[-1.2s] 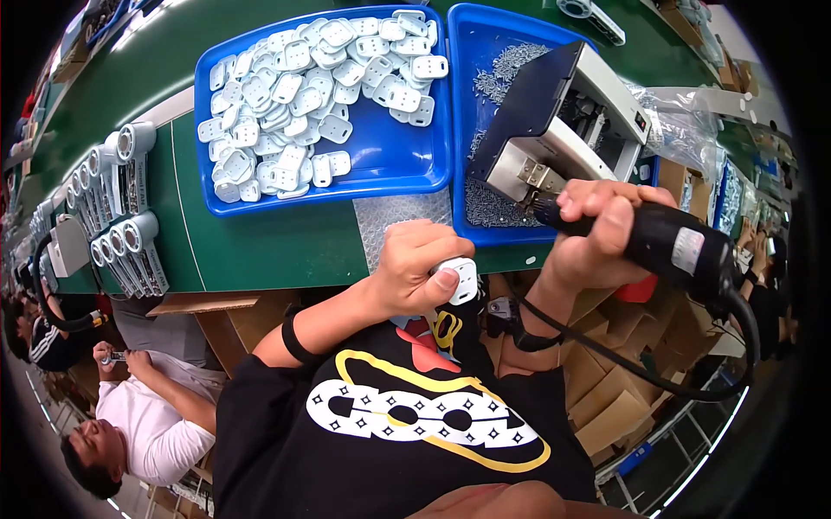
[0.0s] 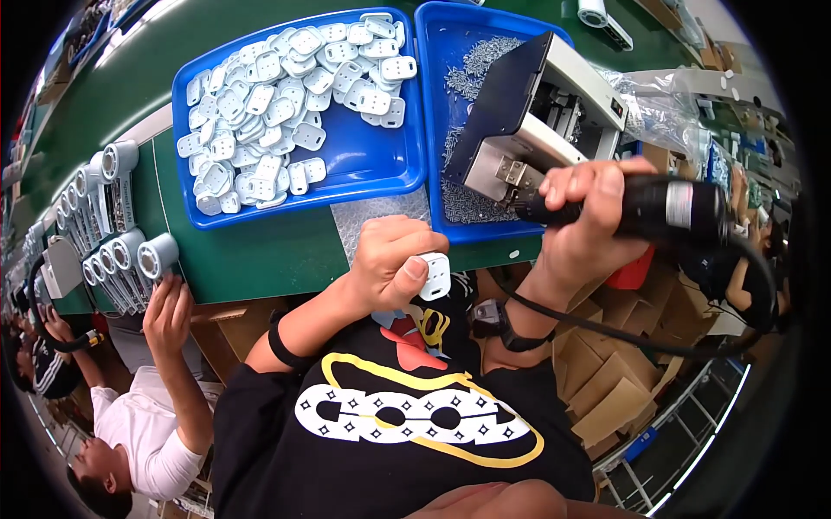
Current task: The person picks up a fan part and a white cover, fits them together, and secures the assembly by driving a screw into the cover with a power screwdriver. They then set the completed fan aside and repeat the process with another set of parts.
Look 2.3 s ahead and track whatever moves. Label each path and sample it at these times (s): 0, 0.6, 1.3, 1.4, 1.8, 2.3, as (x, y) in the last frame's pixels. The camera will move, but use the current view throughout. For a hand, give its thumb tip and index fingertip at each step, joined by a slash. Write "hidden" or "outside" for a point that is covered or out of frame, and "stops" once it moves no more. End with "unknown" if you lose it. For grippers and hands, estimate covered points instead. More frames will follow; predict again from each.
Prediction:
black power screwdriver: (630, 208) (616, 302) (631, 215) (634, 184) (635, 234) (675, 297)
right hand: (610, 162)/(621, 148) (613, 301)/(642, 240) (630, 186)/(644, 163) (632, 156)/(641, 136) (627, 206)/(636, 174) (705, 323)/(717, 265)

